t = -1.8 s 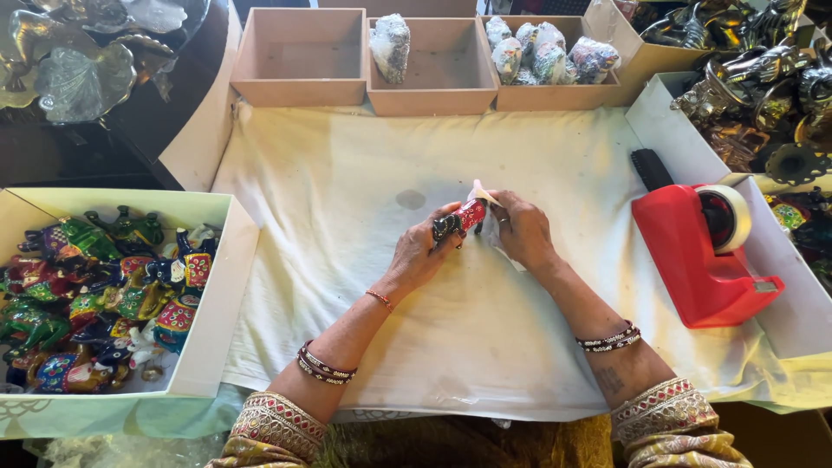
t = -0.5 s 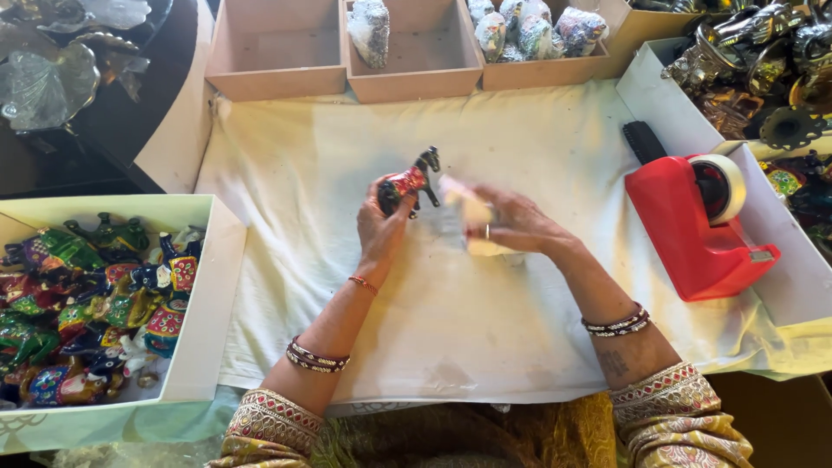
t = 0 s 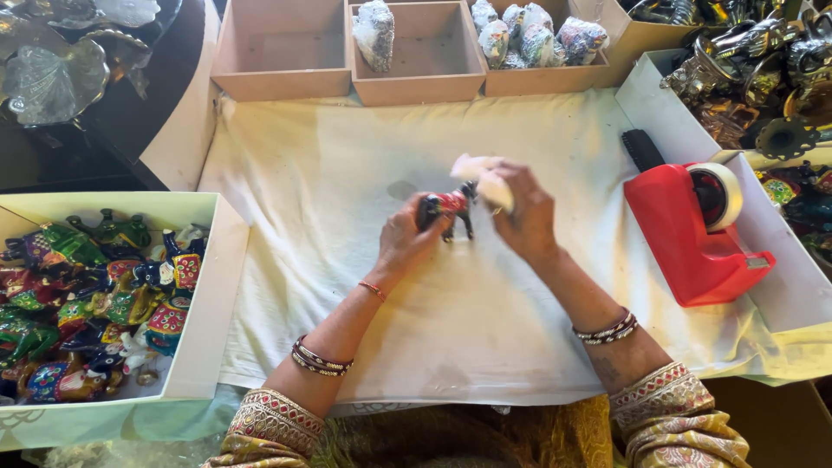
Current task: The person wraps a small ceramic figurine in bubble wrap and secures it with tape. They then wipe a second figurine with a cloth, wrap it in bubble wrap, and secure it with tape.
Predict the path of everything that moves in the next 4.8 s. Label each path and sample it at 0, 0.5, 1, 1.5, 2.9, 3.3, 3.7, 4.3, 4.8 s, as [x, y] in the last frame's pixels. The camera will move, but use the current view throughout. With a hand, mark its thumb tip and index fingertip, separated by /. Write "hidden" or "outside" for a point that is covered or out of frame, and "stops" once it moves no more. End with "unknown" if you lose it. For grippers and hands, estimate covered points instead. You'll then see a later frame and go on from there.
black and red horse figurine: [450, 207] [463, 221] [460, 227] [446, 234] [461, 193] [448, 204] [440, 204] [440, 228] [437, 221]
pale pink wiping cloth: [485, 181] [488, 210] [464, 203] [448, 213] [474, 178] [466, 199] [475, 211] [443, 205] [451, 207]
left hand: [448, 215]/[433, 197] [462, 233]/[449, 212] [465, 242]/[454, 209] [463, 238]/[451, 212] [466, 251]/[441, 192] [434, 211]/[419, 191] [444, 215]/[430, 188] [447, 229]/[436, 220] [450, 219]/[434, 200]
right hand: [486, 198]/[487, 176] [487, 189]/[495, 186] [468, 202]/[475, 193] [461, 213]/[460, 199] [452, 217]/[465, 182] [461, 213]/[459, 194] [471, 218]/[470, 199] [456, 215]/[448, 185] [467, 218]/[454, 193]

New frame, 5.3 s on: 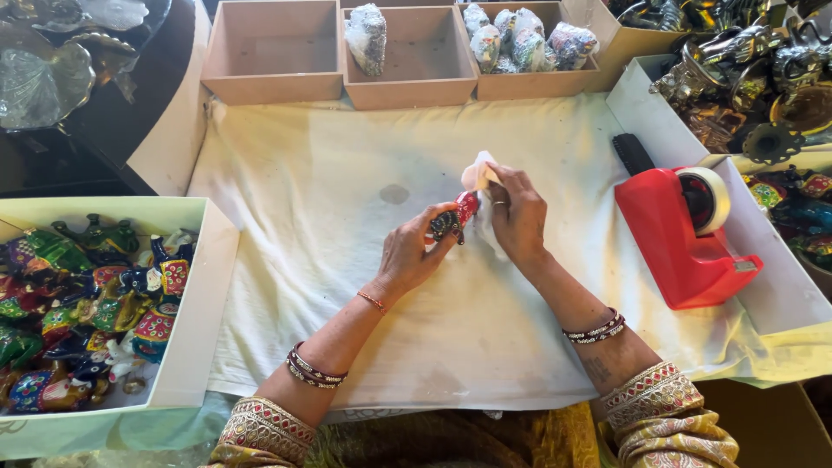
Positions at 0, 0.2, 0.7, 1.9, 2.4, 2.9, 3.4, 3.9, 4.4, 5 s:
black and red horse figurine: [459, 213] [440, 235] [465, 215] [472, 231] [426, 233] [443, 193] [451, 201] [454, 207] [446, 200] [438, 222]
pale pink wiping cloth: [482, 182] [434, 211] [490, 176] [462, 199] [422, 221] [498, 201] [543, 216] [533, 208] stops
left hand: [453, 233]/[453, 205] [454, 238]/[446, 229] [454, 232]/[454, 204] [469, 252]/[468, 223] [437, 219]/[428, 204] [434, 209]/[428, 191] [440, 215]/[431, 195] [458, 245]/[447, 193] [408, 203]/[412, 187] [448, 225]/[438, 225]
right hand: [497, 193]/[488, 167] [457, 212]/[450, 193] [500, 179]/[497, 186] [474, 194]/[471, 202] [443, 225]/[432, 200] [512, 184]/[513, 167] [508, 179]/[516, 164] [470, 202]/[471, 199] [426, 250]/[429, 243] [420, 276]/[418, 256]

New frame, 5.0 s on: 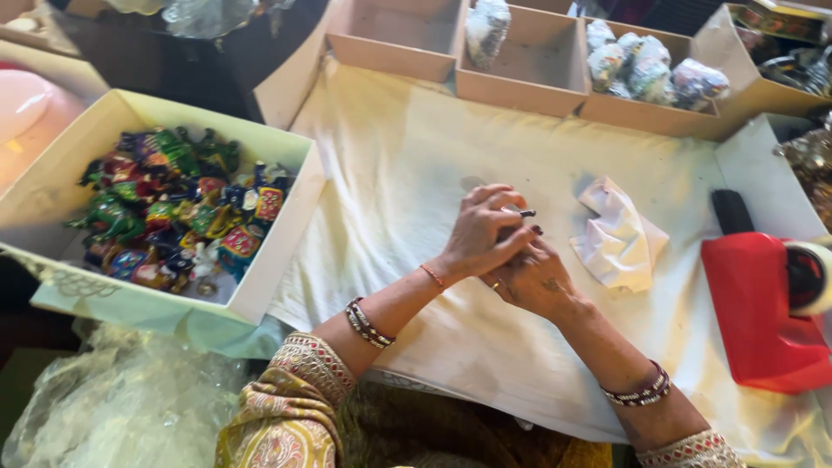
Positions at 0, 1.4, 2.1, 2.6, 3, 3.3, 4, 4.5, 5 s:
black and red horse figurine: [525, 224] [565, 186] [549, 193] [509, 181] stops
clear bubble wrap sheet: hidden hidden hidden hidden hidden hidden hidden [226, 398] [262, 387]
left hand: [530, 230]/[519, 227] [503, 211]/[506, 203] [501, 217]/[504, 209] [486, 289]/[475, 266] [257, 379]/[258, 376] [243, 436]/[210, 391] [194, 388]/[197, 390] [227, 389]/[218, 393] [249, 406]/[232, 362]
right hand: [487, 272]/[490, 253] [573, 205]/[581, 191] [557, 209]/[567, 196] [549, 207]/[556, 216] [564, 201]/[566, 202] [572, 196]/[574, 197] [513, 252]/[515, 258] [300, 396]/[288, 385] [287, 387]/[283, 382]

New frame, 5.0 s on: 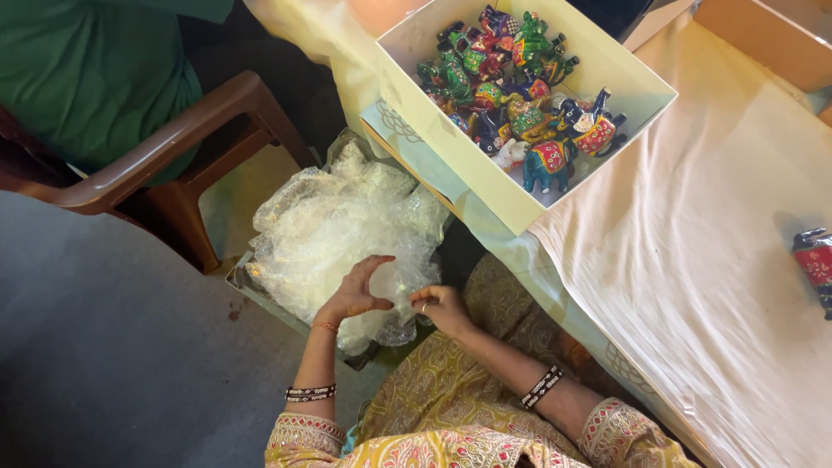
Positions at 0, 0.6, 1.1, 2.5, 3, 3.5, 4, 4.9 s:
black and red horse figurine: [816, 265] [816, 265] [816, 265] [807, 284] outside outside outside outside
clear bubble wrap sheet: [394, 292] [395, 312] [574, 369] [774, 118] [724, 277] [721, 277] [746, 273] [748, 297]
left hand: [391, 305]/[396, 260] [358, 273]/[363, 259] [374, 292]/[373, 264] outside [738, 214]/[755, 203] [741, 211]/[758, 198] [747, 311]/[783, 273] [749, 294]/[812, 222]
right hand: [414, 306]/[410, 299] [443, 345]/[438, 333] [677, 372]/[667, 362] [771, 309]/[819, 280] outside [739, 319]/[752, 291] [770, 315]/[786, 293] outside

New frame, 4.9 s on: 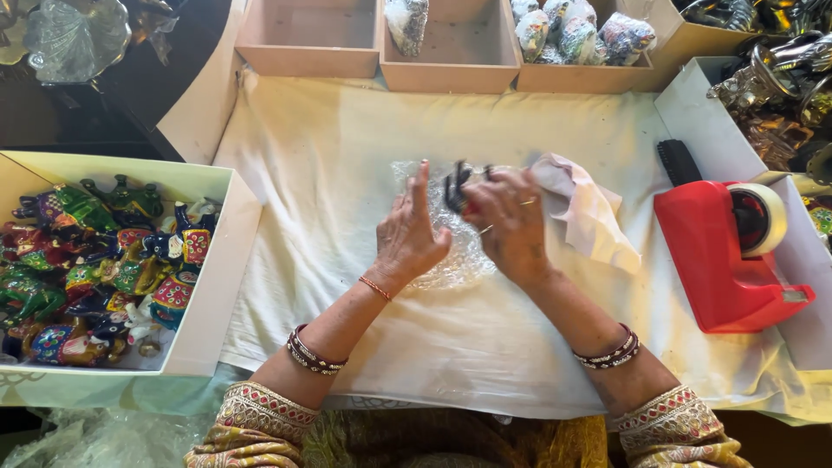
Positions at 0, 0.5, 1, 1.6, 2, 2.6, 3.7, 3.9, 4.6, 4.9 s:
black and red horse figurine: [468, 195] [460, 213] [461, 226] [462, 229] [476, 215] [478, 220] [477, 216] [477, 217] stops
clear bubble wrap sheet: [446, 231] [447, 227] [457, 233] [463, 242] [470, 235] [485, 225] [480, 223] [481, 223] [470, 222] [468, 220]
left hand: [443, 230]/[420, 160] [417, 197]/[385, 171] [409, 189]/[404, 168] [454, 206]/[459, 201] [471, 237]/[481, 229] [458, 235]/[473, 227] [465, 227]/[469, 218] stops
right hand: [476, 206]/[477, 182] [480, 231]/[460, 198] [491, 239]/[455, 218] [485, 239]/[452, 221] [489, 230]/[487, 201] [510, 229]/[554, 254] [509, 255]/[494, 184] [527, 261]/[497, 196] [488, 225]/[487, 220] [484, 226]/[488, 218]

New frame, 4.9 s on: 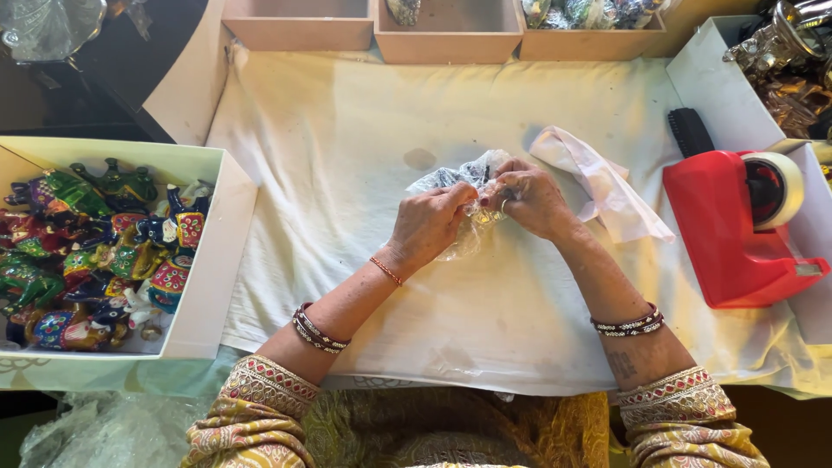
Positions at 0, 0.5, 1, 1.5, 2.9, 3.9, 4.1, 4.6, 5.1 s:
left hand: [465, 204]/[471, 196] [459, 208]/[476, 175] [467, 216]/[474, 184] [479, 222]/[472, 193] [480, 224]/[479, 215] [480, 215]/[480, 196] [478, 215]/[485, 193] [479, 213]/[476, 200] [480, 216]/[477, 201]
right hand: [487, 205]/[491, 197] [470, 228]/[475, 215] [479, 220]/[482, 209] [486, 213]/[483, 203] [508, 218]/[490, 212] [482, 195]/[494, 187] [478, 192]/[489, 186] [505, 160]/[510, 162] [487, 193]/[485, 183]

